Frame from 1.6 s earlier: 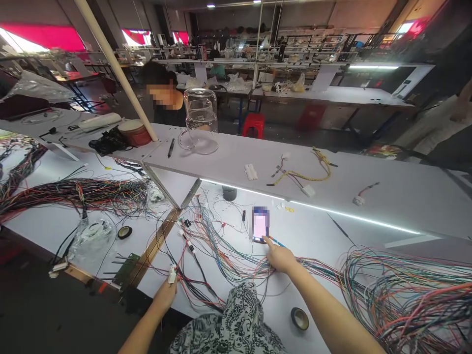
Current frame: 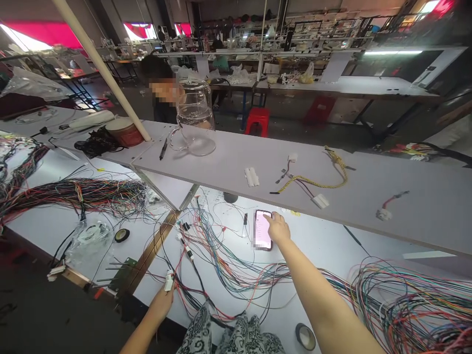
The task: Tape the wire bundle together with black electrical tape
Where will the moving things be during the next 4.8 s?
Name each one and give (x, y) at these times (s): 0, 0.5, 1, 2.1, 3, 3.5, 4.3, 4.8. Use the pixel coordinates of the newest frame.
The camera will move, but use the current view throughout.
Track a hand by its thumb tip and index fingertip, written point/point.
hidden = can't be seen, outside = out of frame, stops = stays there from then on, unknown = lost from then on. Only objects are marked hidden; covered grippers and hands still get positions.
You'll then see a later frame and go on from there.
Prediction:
right hand: (275, 227)/(265, 216) (278, 228)/(269, 216) (277, 229)/(267, 217) (264, 245)/(262, 237) (262, 237)/(260, 230) (263, 234)/(259, 228) (264, 240)/(261, 233) (270, 225)/(265, 220)

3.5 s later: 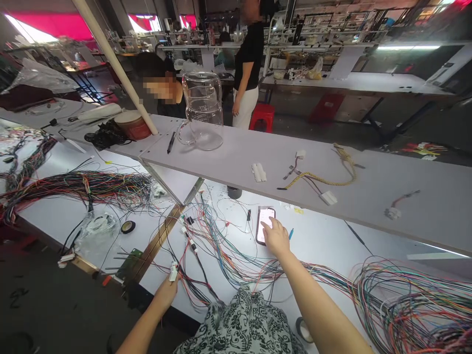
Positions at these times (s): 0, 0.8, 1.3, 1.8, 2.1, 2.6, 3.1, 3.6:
right hand: (266, 230)/(262, 223) (267, 235)/(264, 229) (273, 222)/(268, 216) (274, 221)/(269, 215) (275, 230)/(269, 222) (273, 236)/(267, 229) (274, 233)/(267, 225) (278, 236)/(272, 228)

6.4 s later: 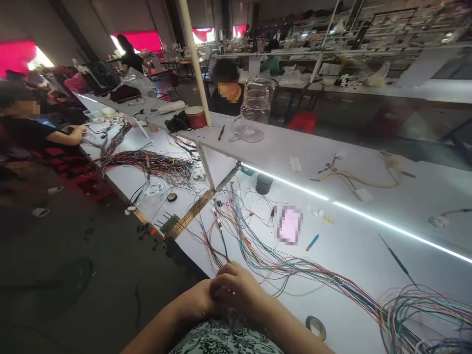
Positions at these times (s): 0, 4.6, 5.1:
right hand: (215, 296)/(211, 288) (275, 229)/(293, 223) (276, 232)/(293, 223)

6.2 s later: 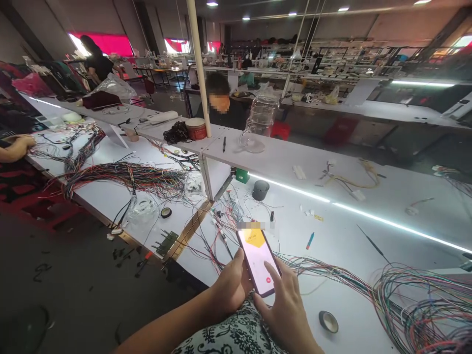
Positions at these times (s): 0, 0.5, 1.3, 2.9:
smartphone: (259, 259) (256, 266) (301, 304) (327, 316)
left hand: (242, 248)/(259, 247) (241, 248)/(257, 252) (278, 301)/(289, 292) (297, 308)/(280, 276)
right hand: (261, 292)/(265, 264) (271, 285)/(263, 271) (323, 334)/(311, 313) (351, 342)/(338, 330)

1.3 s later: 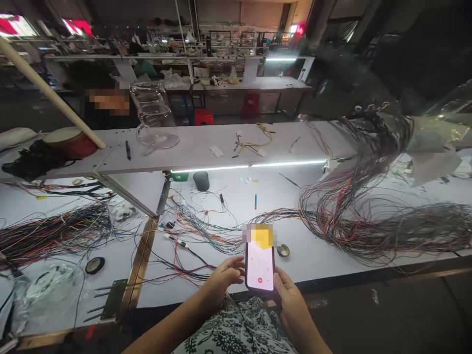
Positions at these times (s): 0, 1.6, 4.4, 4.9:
smartphone: (260, 260) (280, 253) (288, 250) (288, 250)
left hand: (239, 274)/(247, 259) (256, 266)/(240, 250) unknown
right hand: (274, 273)/(267, 261) (294, 260)/(288, 257) unknown

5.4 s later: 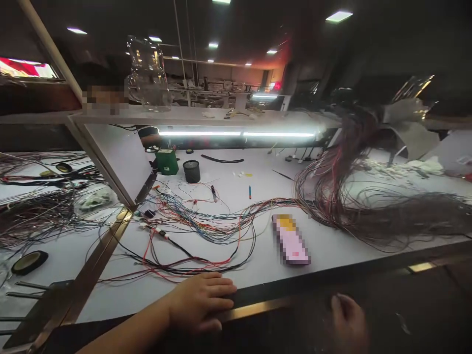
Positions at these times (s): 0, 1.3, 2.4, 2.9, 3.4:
left hand: (219, 332)/(236, 309) (221, 329)/(238, 308) (160, 323)/(167, 306) unknown

